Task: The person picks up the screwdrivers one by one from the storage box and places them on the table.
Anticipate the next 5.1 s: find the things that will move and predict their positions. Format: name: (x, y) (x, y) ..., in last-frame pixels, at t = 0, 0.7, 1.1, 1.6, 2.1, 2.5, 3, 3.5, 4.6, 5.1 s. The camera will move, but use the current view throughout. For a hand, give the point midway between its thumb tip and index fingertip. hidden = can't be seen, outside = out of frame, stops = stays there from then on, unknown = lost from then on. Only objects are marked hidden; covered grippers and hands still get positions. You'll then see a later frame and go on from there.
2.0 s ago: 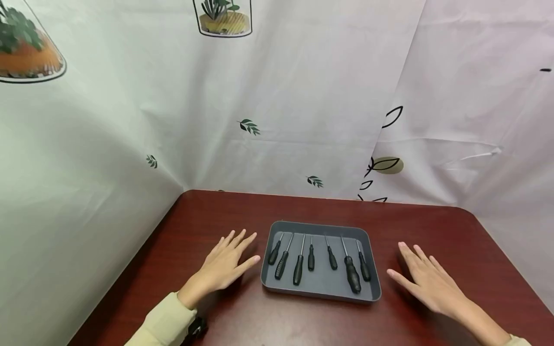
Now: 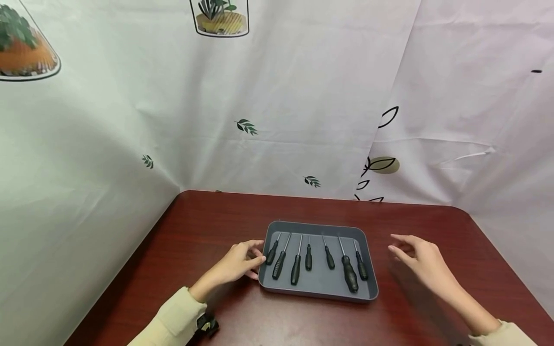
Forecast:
right hand: (389, 244) (368, 244) (357, 242) (341, 246) (323, 250) (314, 252) (307, 254) (305, 254) stops

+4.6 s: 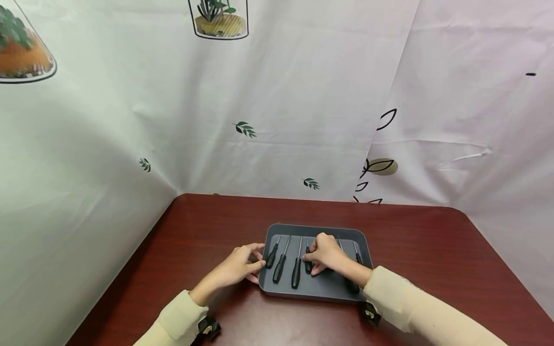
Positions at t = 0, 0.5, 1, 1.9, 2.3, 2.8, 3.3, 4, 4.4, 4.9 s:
short black-handled screwdriver: (308, 259) (308, 258) (308, 255) (313, 253) (316, 253) (320, 252) (324, 252) (334, 251) (342, 248) (352, 247)
right hand: (306, 261) (305, 261) (304, 258) (310, 255) (312, 255) (316, 255) (322, 254) (330, 252) (338, 249) (348, 247)

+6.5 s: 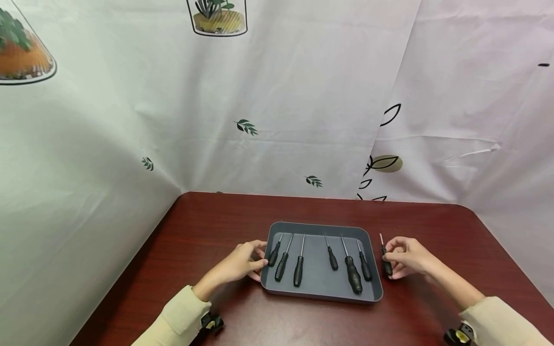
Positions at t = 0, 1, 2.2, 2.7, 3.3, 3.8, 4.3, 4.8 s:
right hand: (384, 259) (387, 263) (386, 263) (386, 264) (387, 265) (391, 259) (388, 250) (374, 242)

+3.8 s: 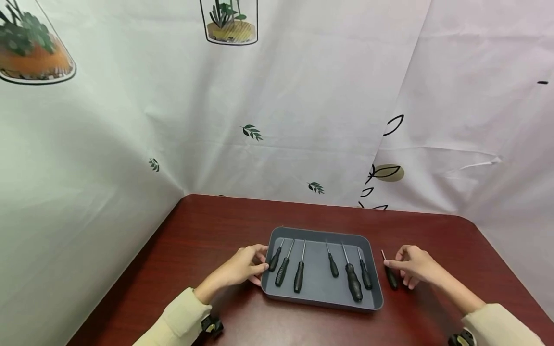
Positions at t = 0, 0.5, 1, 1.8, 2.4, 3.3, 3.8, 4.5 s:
right hand: (392, 268) (389, 259) (375, 250) (346, 253) (327, 261) (306, 268) (300, 271) (298, 270)

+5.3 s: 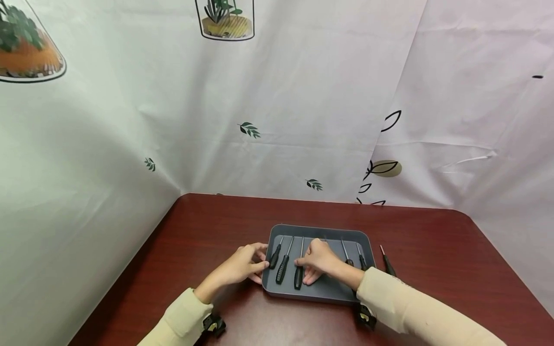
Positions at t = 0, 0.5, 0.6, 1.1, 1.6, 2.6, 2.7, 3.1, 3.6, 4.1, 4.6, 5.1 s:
long black-handled screwdriver: (299, 266) (300, 267) (300, 267) (300, 266) (301, 265) (302, 264) (302, 264) (303, 264) (308, 260) (311, 259) (319, 259) (329, 261)
right hand: (295, 270) (294, 271) (294, 272) (296, 272) (295, 271) (297, 270) (297, 269) (298, 268) (303, 264) (308, 263) (315, 262) (326, 264)

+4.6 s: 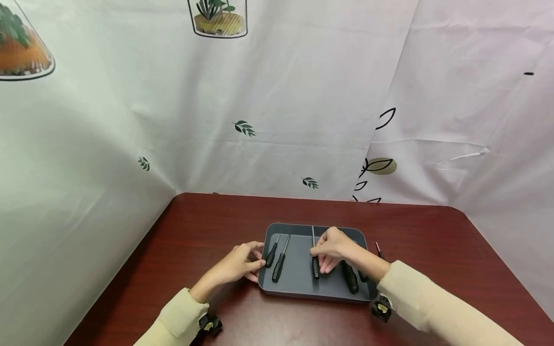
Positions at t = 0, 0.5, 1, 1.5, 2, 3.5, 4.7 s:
long black-handled screwdriver: (314, 257) (325, 258) (334, 260) (344, 260) (357, 256) (396, 259) (408, 265)
right hand: (311, 259) (321, 261) (330, 262) (341, 261) (354, 258) (395, 260) (406, 265)

